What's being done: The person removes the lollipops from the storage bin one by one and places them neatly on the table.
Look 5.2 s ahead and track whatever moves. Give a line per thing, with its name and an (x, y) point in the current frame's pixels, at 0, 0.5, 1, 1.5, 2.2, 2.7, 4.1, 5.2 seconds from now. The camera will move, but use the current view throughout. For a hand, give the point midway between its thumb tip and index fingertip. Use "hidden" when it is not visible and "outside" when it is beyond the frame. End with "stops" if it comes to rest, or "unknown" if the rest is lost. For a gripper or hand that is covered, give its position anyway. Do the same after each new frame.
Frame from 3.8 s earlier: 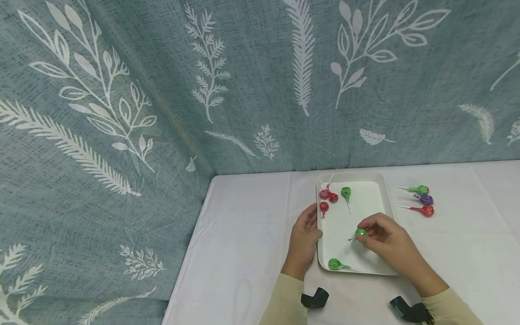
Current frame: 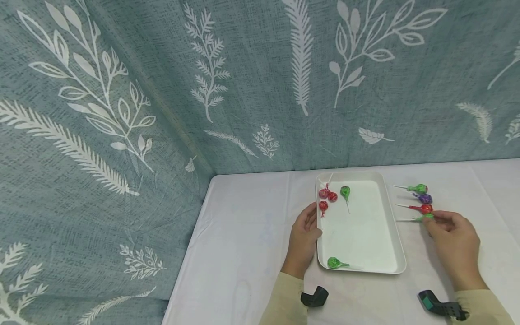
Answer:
right hand: (416, 215) (416, 216) (417, 214) (420, 210) (402, 210) (375, 217) (317, 253) (310, 259)

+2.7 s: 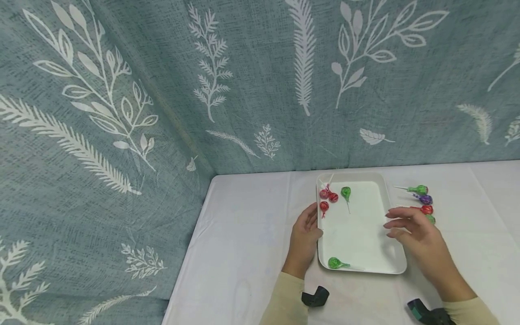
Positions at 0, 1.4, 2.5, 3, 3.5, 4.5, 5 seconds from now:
green lollipop: (336, 264) (336, 264) (329, 263) (330, 262) (332, 259) (336, 247) (337, 242)
right hand: (377, 218) (318, 253) (312, 259) (313, 260) (314, 259) (320, 241) (323, 240)

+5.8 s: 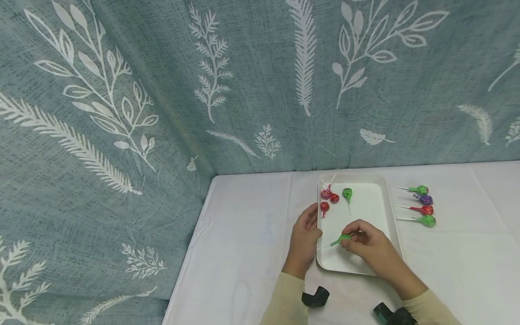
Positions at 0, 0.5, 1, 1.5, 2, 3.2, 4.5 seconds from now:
green lollipop: (344, 238) (349, 238) (355, 239) (367, 234) (381, 228) (409, 224) (431, 227)
right hand: (329, 235) (334, 235) (340, 234) (353, 229) (365, 223) (393, 219) (417, 222)

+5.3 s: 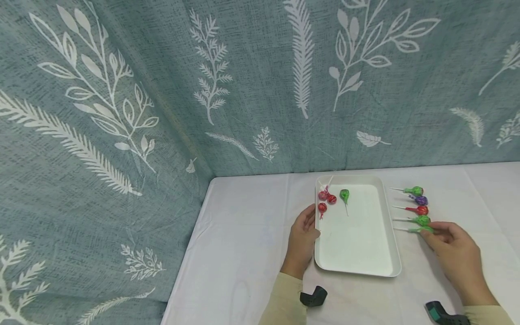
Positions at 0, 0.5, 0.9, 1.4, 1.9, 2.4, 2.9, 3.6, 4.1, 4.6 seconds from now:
right hand: (413, 224) (414, 224) (415, 224) (413, 227) (413, 224) (418, 224) (416, 220) (396, 220) (385, 218) (376, 212)

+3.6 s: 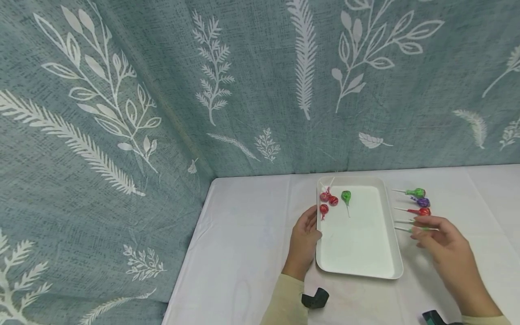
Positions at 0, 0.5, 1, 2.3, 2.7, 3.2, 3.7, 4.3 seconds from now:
right hand: (397, 222) (387, 219) (378, 213) (339, 194) (332, 187) (329, 188) (328, 196) (330, 197)

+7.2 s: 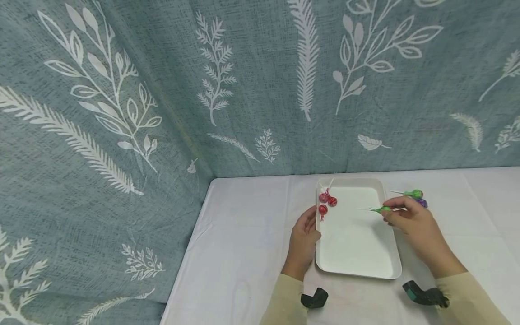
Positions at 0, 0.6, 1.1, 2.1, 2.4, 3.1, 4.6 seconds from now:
green lollipop: (383, 210) (395, 214) (407, 219) (427, 231) (430, 236) (429, 242) (427, 245)
right hand: (369, 205) (379, 211) (390, 215) (409, 228) (412, 233) (418, 237) (418, 238)

